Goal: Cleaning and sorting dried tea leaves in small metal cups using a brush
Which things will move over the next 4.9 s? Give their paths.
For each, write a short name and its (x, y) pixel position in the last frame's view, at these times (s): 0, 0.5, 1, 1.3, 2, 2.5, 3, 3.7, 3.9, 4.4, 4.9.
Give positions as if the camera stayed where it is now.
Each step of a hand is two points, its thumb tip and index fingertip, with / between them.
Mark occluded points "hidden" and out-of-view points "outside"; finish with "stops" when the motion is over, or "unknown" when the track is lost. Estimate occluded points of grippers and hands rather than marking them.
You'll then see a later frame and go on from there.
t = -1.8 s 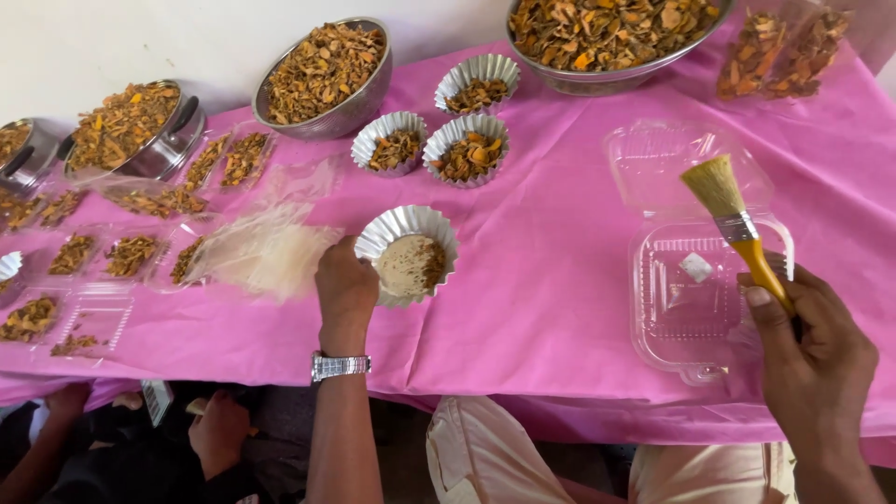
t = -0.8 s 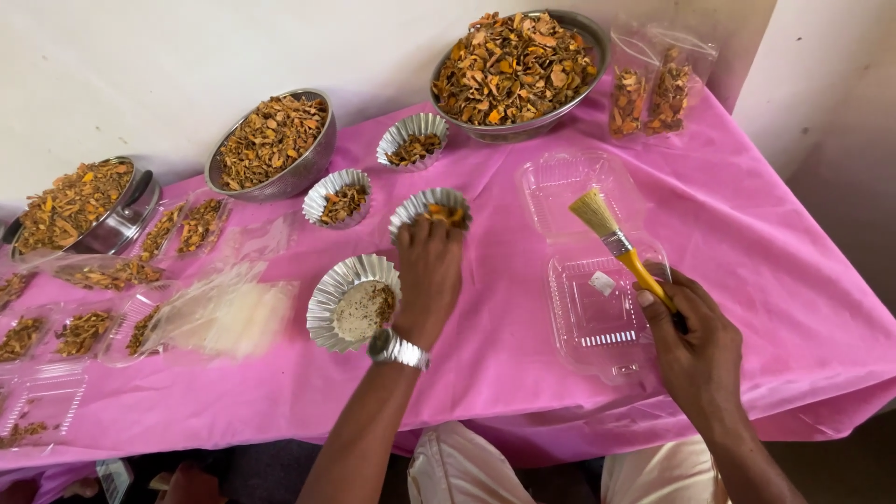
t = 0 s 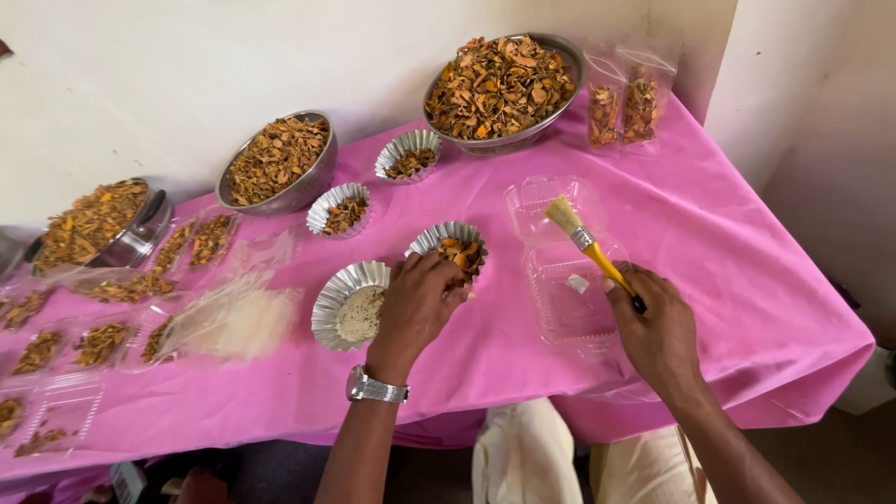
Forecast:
yellow-handled brush: (592, 251) (570, 240) (515, 134) (546, 131) (547, 130) (541, 152) (498, 186) (447, 203) (450, 193) (452, 188) (451, 206)
small fluted metal cup of dried leaves: (447, 253) (435, 234) stops
left hand: (468, 298)/(460, 282) (472, 264)/(464, 252) (435, 192)/(436, 184) (491, 225)/(494, 212) (551, 247)/(537, 234) (440, 225)/(440, 227) (440, 224)/(444, 221) (417, 201)/(428, 198) (415, 200)/(422, 199) (415, 202)/(426, 196) (412, 209)/(418, 199)
right hand: (607, 284)/(616, 273) (584, 273)/(593, 262) (538, 152)/(538, 136) (572, 135)/(576, 124) (567, 132)/(575, 120) (564, 134)/(570, 137) (513, 167)/(514, 174) (457, 209)/(456, 199) (462, 202)/(460, 189) (467, 199)/(462, 181) (465, 215)/(459, 202)

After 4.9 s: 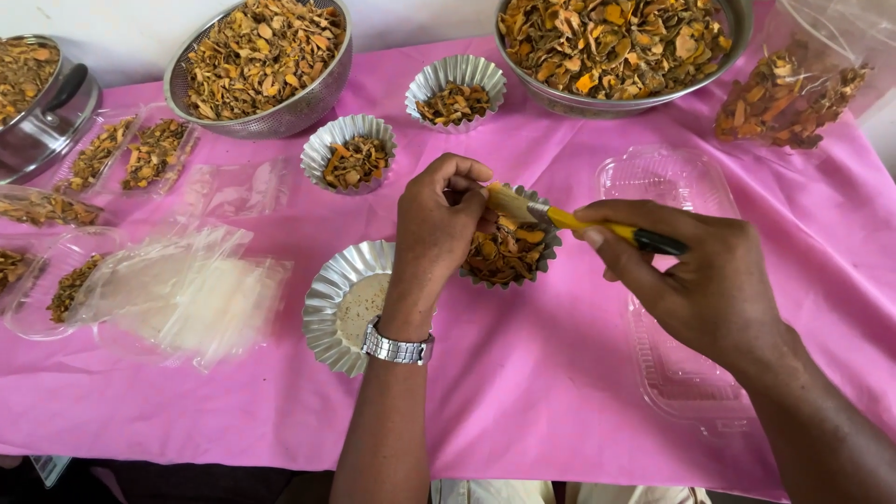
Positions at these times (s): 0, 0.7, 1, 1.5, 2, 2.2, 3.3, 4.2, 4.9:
yellow-handled brush: (568, 220) (570, 221) (572, 223) (600, 202) (569, 222) (571, 217) (730, 117) (580, 211) (567, 228)
dried orange leaf piece: (487, 190) (491, 190) (492, 190) hidden hidden hidden (656, 254) hidden hidden
broad dried orange leaf piece: hidden hidden hidden hidden hidden hidden hidden (503, 210) (488, 198)
left hand: (478, 193)/(491, 180) (486, 193)/(499, 187) (487, 188)/(493, 184) (478, 197)/(504, 190) (494, 191)/(502, 199) (492, 194)/(501, 212) (600, 184)/(606, 182) (483, 199)/(483, 219) (483, 195)/(488, 207)
right hand: (593, 242)/(584, 216) (590, 242)/(582, 215) (589, 237)/(583, 218) (614, 211)/(611, 192) (586, 240)/(582, 217) (594, 239)/(589, 210) (760, 118)/(754, 105) (602, 235)/(598, 202) (591, 243)/(580, 228)

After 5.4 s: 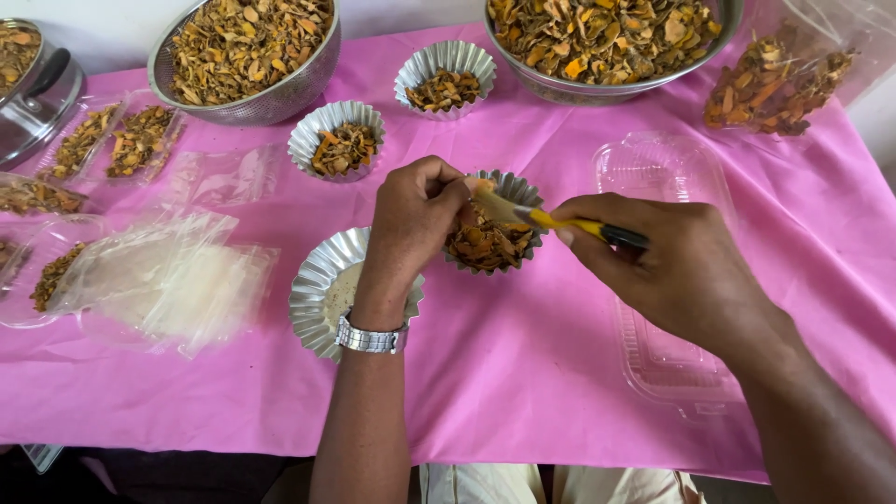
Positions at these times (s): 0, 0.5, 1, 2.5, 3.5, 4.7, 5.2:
yellow-handled brush: (546, 220) (554, 218) (553, 200) (661, 121) (581, 184) (577, 210) (585, 190)
left hand: (475, 181)/(475, 200) (483, 191)/(485, 184) (473, 197)/(488, 179) (522, 218)/(519, 220) (490, 192)/(494, 192) (491, 177)/(486, 187) (486, 189)/(497, 179)
right hand: (568, 240)/(557, 214) (572, 233)/(561, 214) (571, 228)/(568, 195) (667, 144)/(676, 121) (599, 197)/(593, 176) (597, 214)/(588, 200) (612, 196)/(602, 182)

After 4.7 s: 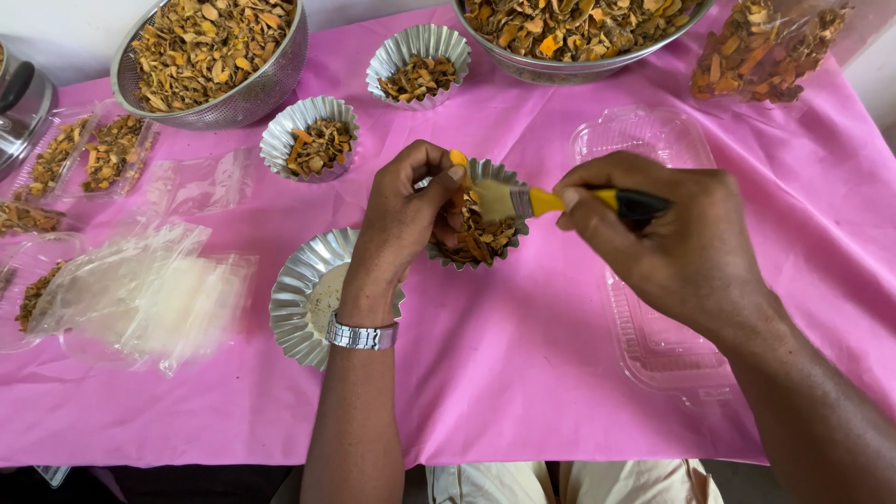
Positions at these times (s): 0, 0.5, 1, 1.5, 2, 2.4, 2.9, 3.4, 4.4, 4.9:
yellow-handled brush: (549, 202) (552, 181) (535, 216) (551, 183) (530, 201) (532, 208) (610, 126) (733, 61) (542, 190) (528, 200)
narrow dried yellow-orange leaf piece: (458, 161) (463, 162) (468, 162) (476, 153) (459, 163) (444, 171) (459, 175) (650, 160) hidden hidden
left hand: (462, 170)/(458, 181) (460, 183)/(470, 171) (458, 179)/(456, 167) (478, 175)/(476, 169) (444, 144)/(442, 176) (434, 138)/(437, 178) (452, 150)/(460, 170) (633, 143)/(632, 147) (460, 155)/(465, 112) (447, 156)/(466, 117)
right hand: (570, 204)/(560, 190) (580, 186)/(570, 171) (550, 218)/(539, 212) (572, 187)/(565, 174) (551, 214)/(543, 195) (547, 220)/(546, 202) (637, 129)/(636, 114) (762, 72)/(755, 59) (561, 204)/(559, 185) (546, 216)/(543, 201)

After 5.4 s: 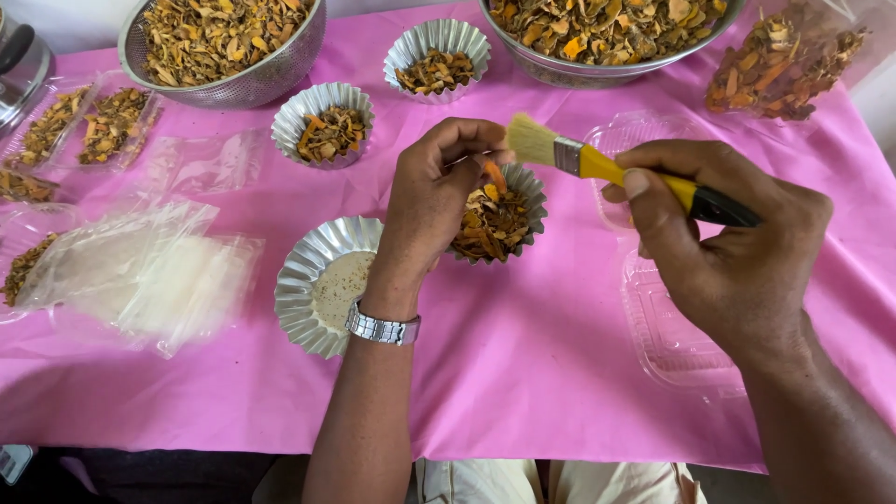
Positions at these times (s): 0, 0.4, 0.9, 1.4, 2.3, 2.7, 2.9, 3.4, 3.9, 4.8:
yellow-handled brush: (605, 167) (603, 168) (560, 200) (565, 203) (579, 183) (581, 183) (579, 183) (579, 185) (578, 185) (569, 189)
left hand: (493, 155)/(504, 136) (482, 160)/(495, 157) (471, 153)/(483, 149) (471, 154)/(474, 147) (470, 162)/(491, 148) (477, 171)/(498, 153) (478, 169)/(497, 158) (485, 168)/(498, 157) (482, 171)/(498, 160) (471, 164)/(488, 151)
right hand: (635, 174)/(632, 155) (636, 174)/(625, 158) (578, 217)/(576, 200) (583, 216)/(583, 201) (599, 192)/(596, 175) (600, 190)/(596, 176) (599, 190)/(595, 178) (598, 192)/(595, 178) (595, 194)/(592, 180) (586, 203)/(585, 185)

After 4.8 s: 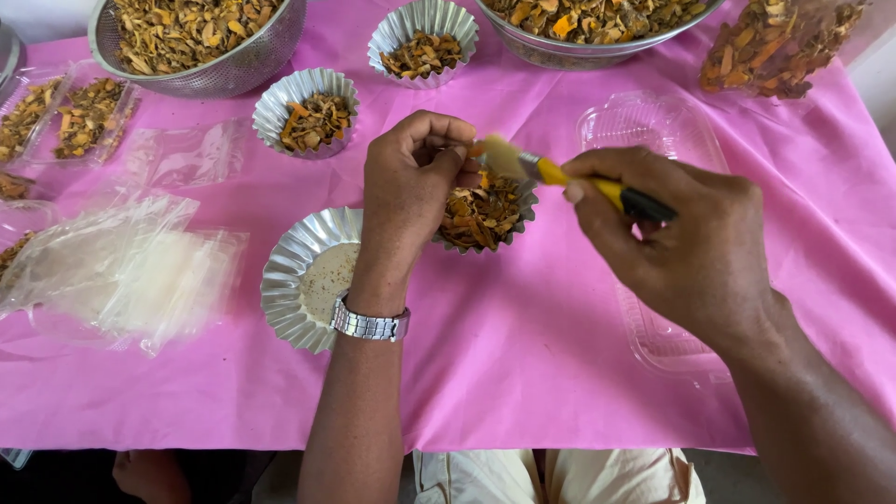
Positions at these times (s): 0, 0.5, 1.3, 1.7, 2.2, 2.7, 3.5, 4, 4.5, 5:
yellow-handled brush: (559, 174) (642, 118) (709, 79) (686, 91) (634, 123) (530, 177) (510, 201) (536, 153) (747, 207) (720, 199)
thin dried reddish-orange leaf piece: (476, 148) (489, 148) (622, 159) stops
dried tan leaf piece: hidden hidden hidden hidden hidden hidden (431, 119) (433, 123) (461, 140) (465, 142)
left hand: (459, 150)/(475, 137) (455, 159)/(480, 144) (601, 186)/(631, 132) (436, 160)/(475, 137) (467, 183)/(477, 177) (434, 122)/(444, 130) (415, 110)/(422, 112) (413, 112)/(428, 125) (451, 126)/(453, 142) (450, 129)/(459, 135)
right hand: (576, 189)/(574, 170) (681, 110)/(672, 99) (755, 75)/(738, 61) (726, 84)/(714, 71) (676, 122)/(668, 110) (563, 220)/(566, 176) (544, 229)/(542, 202) (595, 178)/(579, 161) (728, 261)/(727, 217) (698, 244)/(690, 211)

